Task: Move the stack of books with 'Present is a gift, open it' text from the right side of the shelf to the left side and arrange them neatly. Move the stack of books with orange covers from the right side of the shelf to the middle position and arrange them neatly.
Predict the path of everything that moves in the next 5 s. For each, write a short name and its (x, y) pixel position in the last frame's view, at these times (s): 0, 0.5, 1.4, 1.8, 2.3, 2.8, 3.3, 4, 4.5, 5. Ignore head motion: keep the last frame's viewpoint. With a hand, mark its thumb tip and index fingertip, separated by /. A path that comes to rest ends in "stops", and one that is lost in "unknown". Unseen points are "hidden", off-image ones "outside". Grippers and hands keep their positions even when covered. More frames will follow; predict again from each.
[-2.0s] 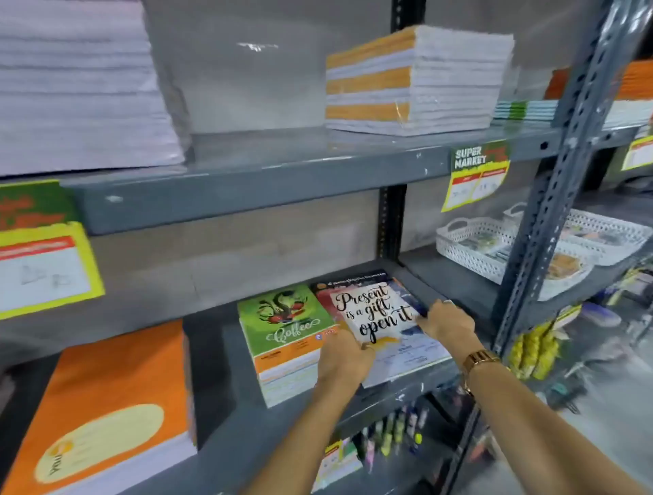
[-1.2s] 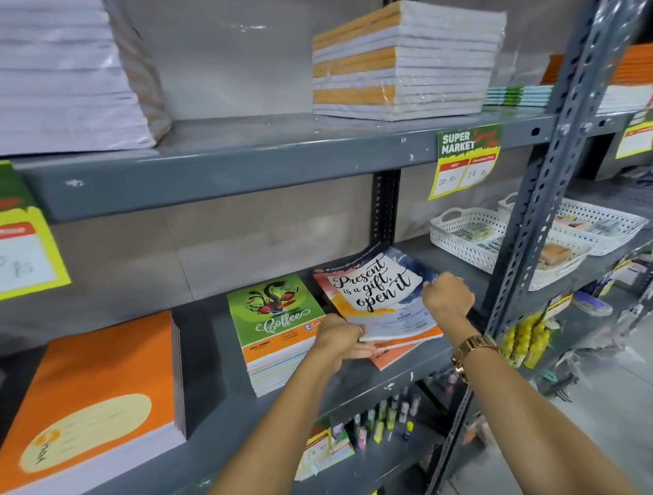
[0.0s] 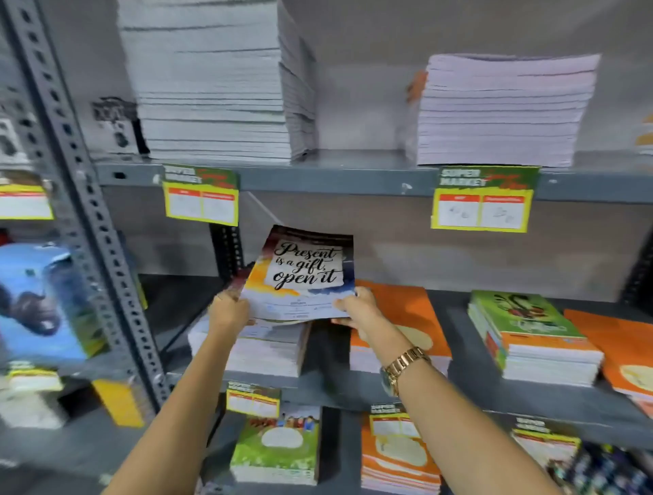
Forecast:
'Present is a gift, open it' notebooks: (303, 276) (273, 302) (253, 296) stops
orange-cover notebooks: (622, 349) (622, 349) (622, 349) (622, 349) outside outside outside (456, 282) (398, 311) (399, 313)
left hand: (239, 304)/(252, 301) (198, 317)/(206, 325) (383, 283)/(377, 266) (545, 318)/(535, 299) (641, 386)/(640, 362) (647, 381)/(641, 387) (625, 337)/(625, 343) (424, 312)/(419, 310) (365, 333)/(361, 335) (380, 330)/(366, 310)
right hand: (335, 304)/(341, 292) (289, 331)/(297, 323) (456, 331)/(472, 300) (621, 372)/(648, 352) outside outside outside (486, 310)/(501, 311) (423, 331)/(440, 334) (442, 323)/(464, 316)

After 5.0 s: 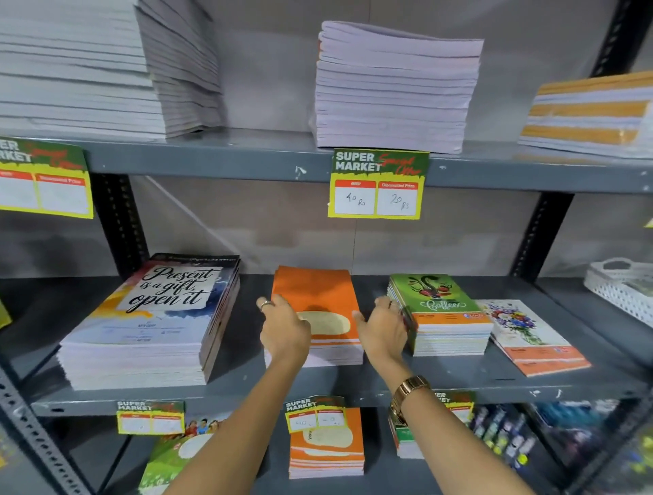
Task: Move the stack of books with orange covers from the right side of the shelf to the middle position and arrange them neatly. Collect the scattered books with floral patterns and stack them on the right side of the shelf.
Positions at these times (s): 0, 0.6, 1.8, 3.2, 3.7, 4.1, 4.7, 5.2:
white floral notebook: (522, 329) (522, 329) (537, 304) (437, 296) (437, 296) (437, 296) (437, 296) hidden
white floral notebook: (551, 365) (551, 365) (551, 365) (544, 338) (533, 336) (537, 325) (526, 259) (451, 293)
left hand: (294, 324)/(279, 304) (450, 321)/(446, 305) (517, 392)/(503, 357) (484, 395)/(470, 364) (507, 390)/(493, 357) (504, 392)/(493, 357) (468, 394)/(459, 358) (439, 386)/(431, 356)
right hand: (356, 310)/(378, 301) (507, 329)/(515, 317) (581, 307)/(593, 306) (518, 327)/(537, 328) (530, 361)/(583, 345) (560, 337)/(590, 332) (557, 266)/(570, 264) (479, 307)/(481, 308)

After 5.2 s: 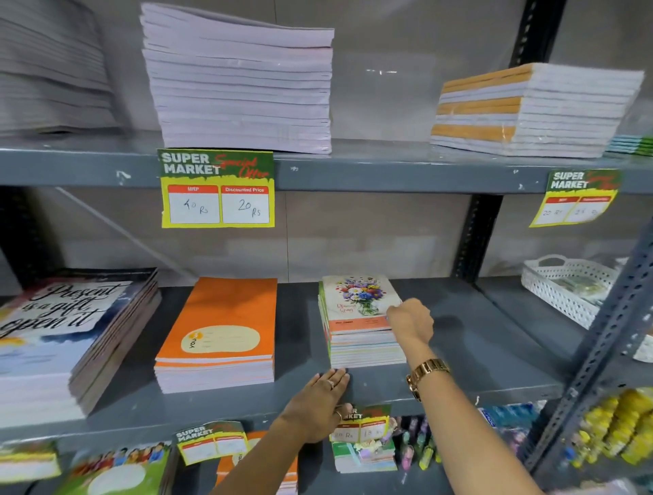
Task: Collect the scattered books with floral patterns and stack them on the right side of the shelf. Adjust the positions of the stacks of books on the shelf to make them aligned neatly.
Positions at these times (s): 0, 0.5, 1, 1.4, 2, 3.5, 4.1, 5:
left hand: (349, 401)/(348, 368) (343, 333)/(328, 313) (333, 336)/(332, 324) (335, 342)/(335, 327) (334, 344)/(333, 327) (221, 353)/(214, 327) (183, 367)/(188, 329) (181, 407)/(174, 367)
right hand: (396, 313)/(401, 314) (416, 318)/(406, 312) (406, 329)/(396, 318) (409, 330)/(400, 319) (409, 330)/(401, 320) (275, 340)/(278, 321) (246, 355)/(246, 330) (233, 360)/(242, 326)

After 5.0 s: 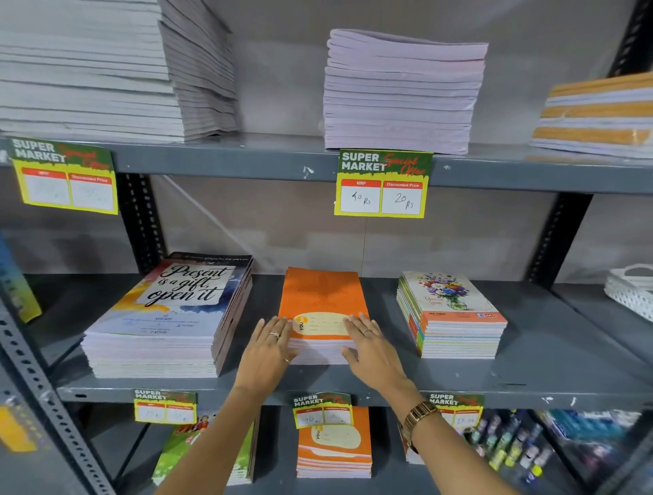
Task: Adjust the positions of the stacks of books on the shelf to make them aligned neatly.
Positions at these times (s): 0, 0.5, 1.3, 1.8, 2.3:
left hand: (293, 377)/(285, 343) (210, 363)/(191, 343) (131, 336)/(138, 311) (118, 338)/(135, 307) (124, 343)/(139, 316)
right hand: (341, 340)/(344, 310) (267, 333)/(267, 300) (185, 334)/(195, 308) (185, 336)/(193, 312) (190, 338)/(191, 309)

